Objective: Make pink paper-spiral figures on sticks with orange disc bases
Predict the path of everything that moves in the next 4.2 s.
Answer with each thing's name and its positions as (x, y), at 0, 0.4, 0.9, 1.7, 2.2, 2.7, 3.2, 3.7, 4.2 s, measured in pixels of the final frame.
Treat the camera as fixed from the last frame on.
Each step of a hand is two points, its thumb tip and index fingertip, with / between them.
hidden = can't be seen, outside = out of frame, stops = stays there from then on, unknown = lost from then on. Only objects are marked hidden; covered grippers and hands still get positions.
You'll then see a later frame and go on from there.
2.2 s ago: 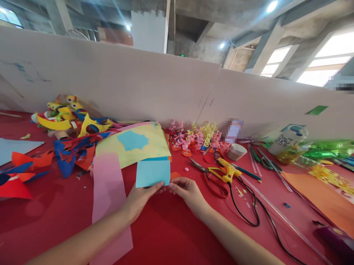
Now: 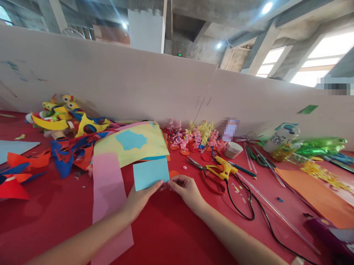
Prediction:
left hand: (162, 180)/(164, 180) (162, 181)/(163, 181) (163, 180)/(164, 180) (164, 183)/(166, 182) (168, 188)/(170, 181) (162, 184)/(164, 183) (165, 187)/(166, 183) stops

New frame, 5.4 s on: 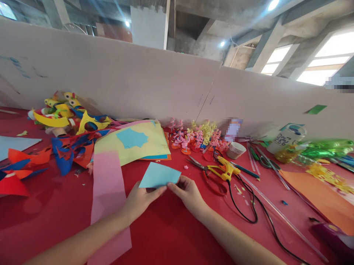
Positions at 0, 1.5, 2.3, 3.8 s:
light blue paper piece: (159, 175) (162, 178) (164, 174) (167, 175)
right hand: (169, 184)/(171, 188) (168, 185)/(171, 187) (166, 187)/(170, 192) (166, 189)/(166, 197)

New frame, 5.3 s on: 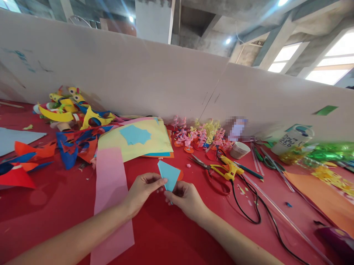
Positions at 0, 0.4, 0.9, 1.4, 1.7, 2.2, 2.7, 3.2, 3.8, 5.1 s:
light blue paper piece: (169, 177) (169, 177) (169, 179) (168, 179) (169, 181) (168, 181) (168, 182) stops
right hand: (164, 192)/(167, 197) (166, 190)/(165, 198) (164, 193)/(166, 197) (163, 195)/(167, 196) (164, 193)/(170, 198) (164, 192)/(167, 199) (167, 191)/(170, 198) (164, 192)/(167, 199) (166, 190)/(169, 196) (169, 187)/(167, 197)

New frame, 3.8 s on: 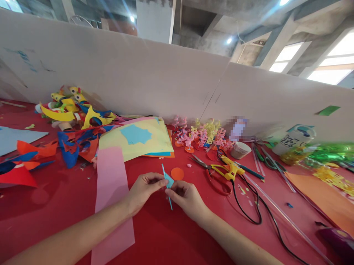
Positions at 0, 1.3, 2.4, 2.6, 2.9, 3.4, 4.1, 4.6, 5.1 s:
yellow hot glue gun: (233, 168) (233, 168) hidden hidden (244, 154) (218, 164) (193, 184) (193, 185) (222, 165)

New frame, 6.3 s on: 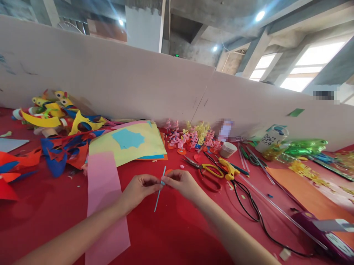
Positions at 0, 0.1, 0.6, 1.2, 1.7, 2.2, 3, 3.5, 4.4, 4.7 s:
light blue paper piece: (160, 188) (162, 189) (161, 193) (159, 195) (159, 194) (160, 192) (162, 189) (164, 191) (156, 178) (150, 174)
left hand: (163, 185)/(162, 188) (164, 189)/(163, 190) (165, 192)/(165, 193) (164, 193)/(163, 194) (163, 193)/(163, 192) (164, 190)/(163, 191) (165, 191)/(163, 190) (166, 195)/(165, 196) (159, 177)/(158, 176) (152, 170)/(152, 171)
right hand: (161, 177)/(164, 184) (162, 179)/(166, 185) (162, 182)/(168, 189) (161, 185)/(165, 190) (162, 188)/(164, 190) (163, 186)/(165, 188) (165, 186)/(166, 187) (165, 184)/(167, 189) (211, 180)/(209, 171) (207, 178)/(208, 170)

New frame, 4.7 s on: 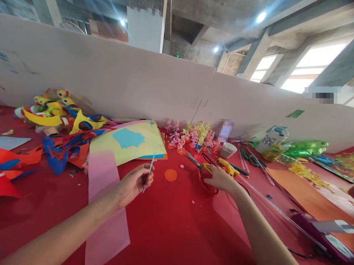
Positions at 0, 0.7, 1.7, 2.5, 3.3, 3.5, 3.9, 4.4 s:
light blue paper piece: (149, 173) hidden (152, 182) (148, 163) (159, 169) (159, 171) (159, 173) (160, 176)
scissors with red and yellow handles: (204, 170) (237, 149) (180, 187) (184, 179) (182, 181) stops
right hand: (206, 178)/(208, 170) (244, 146)/(225, 156) (173, 190)/(189, 198) (180, 174)/(188, 192) (174, 183)/(186, 193) (174, 184)/(184, 194) (174, 184)/(185, 194) (174, 183)/(189, 193)

